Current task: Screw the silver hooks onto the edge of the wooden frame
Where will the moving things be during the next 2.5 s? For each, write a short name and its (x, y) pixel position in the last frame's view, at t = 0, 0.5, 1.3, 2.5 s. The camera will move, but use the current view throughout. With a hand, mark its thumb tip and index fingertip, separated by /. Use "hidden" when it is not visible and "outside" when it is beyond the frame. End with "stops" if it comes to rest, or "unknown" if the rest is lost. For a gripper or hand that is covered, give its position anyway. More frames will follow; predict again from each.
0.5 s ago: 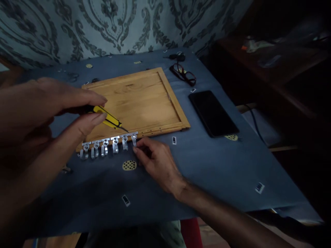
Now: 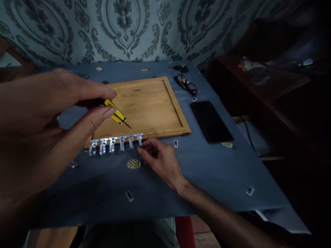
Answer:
yellow and black screwdriver: hidden (71, 114) (45, 118) (66, 127)
single silver hook: (73, 165) (73, 165) (73, 165) (67, 165)
right hand: (137, 148)/(140, 149) (166, 128)/(171, 148) (157, 129)/(164, 132) (74, 168)/(71, 173)

